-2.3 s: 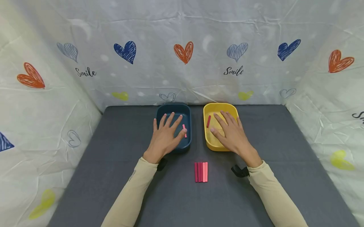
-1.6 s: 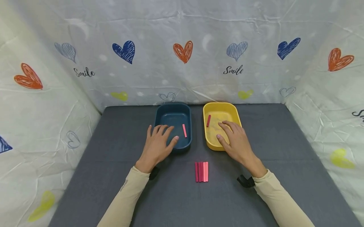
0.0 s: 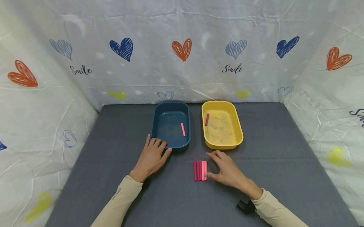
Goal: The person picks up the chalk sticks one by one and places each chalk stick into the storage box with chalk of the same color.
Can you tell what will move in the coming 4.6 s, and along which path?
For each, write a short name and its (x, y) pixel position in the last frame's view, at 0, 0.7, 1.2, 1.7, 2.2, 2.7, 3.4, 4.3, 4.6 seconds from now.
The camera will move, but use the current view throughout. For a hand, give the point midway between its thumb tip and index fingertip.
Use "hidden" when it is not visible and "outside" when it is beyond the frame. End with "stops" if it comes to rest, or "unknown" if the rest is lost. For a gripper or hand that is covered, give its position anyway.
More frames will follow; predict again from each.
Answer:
light pink chalk stick: (205, 170) (205, 170) (206, 170) (206, 171) (206, 165) (204, 150) (192, 134) (172, 116) (169, 115)
right hand: (194, 163) (194, 168) (193, 169) (194, 168) (195, 163) (192, 150) (180, 134) (161, 115) (158, 114)

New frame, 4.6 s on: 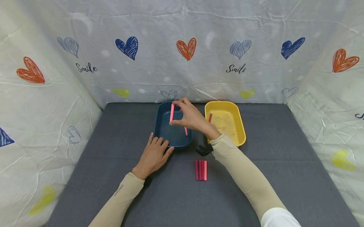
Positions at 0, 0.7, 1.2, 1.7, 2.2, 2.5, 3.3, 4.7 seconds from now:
light pink chalk stick: (172, 113) (167, 120) (168, 125) (169, 127) stops
right hand: (161, 113) (157, 119) (157, 123) (158, 126) (158, 123) (158, 120) (166, 121) (185, 133)

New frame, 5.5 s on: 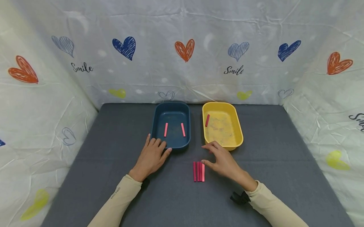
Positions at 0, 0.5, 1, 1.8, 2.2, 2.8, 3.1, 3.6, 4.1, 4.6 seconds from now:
light pink chalk stick: (203, 172) (203, 172) (203, 172) (203, 171) (204, 170) (207, 163) (206, 157) (201, 149) (193, 138) (182, 128)
right hand: (191, 153) (192, 161) (192, 168) (192, 170) (193, 169) (196, 162) (195, 156) (190, 148) (182, 138) (172, 128)

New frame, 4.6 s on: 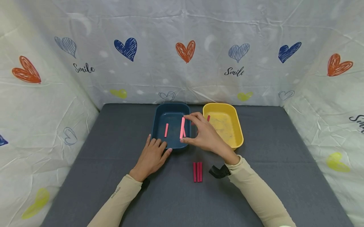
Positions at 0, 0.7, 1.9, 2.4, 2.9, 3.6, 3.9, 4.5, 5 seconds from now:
light pink chalk stick: (182, 129) (170, 122) (164, 125) (168, 128) (170, 130) stops
right hand: (172, 128) (161, 121) (154, 123) (157, 127) (158, 126) (160, 122) (162, 123) (175, 132) (183, 136)

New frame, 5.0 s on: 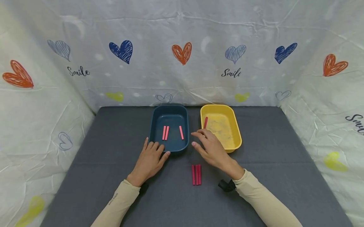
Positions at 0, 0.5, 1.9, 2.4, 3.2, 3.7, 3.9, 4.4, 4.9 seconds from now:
left hand: (156, 151) (156, 151) (156, 151) (156, 151) (159, 149) (169, 154) (174, 158) (182, 171) (184, 173)
right hand: (181, 138) (192, 143) (214, 147) (215, 149) stops

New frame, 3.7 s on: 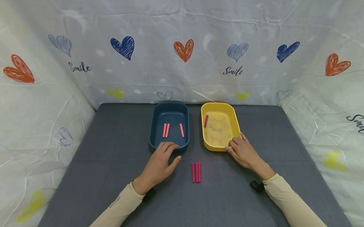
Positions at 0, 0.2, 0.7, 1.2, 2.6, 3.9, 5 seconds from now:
dark red chalk stick: (193, 172) (193, 172) (193, 172) (194, 173) (197, 173) (203, 139) (212, 125)
left hand: (170, 151) (174, 156) (182, 169) (184, 171) (187, 172) (193, 139) (201, 126)

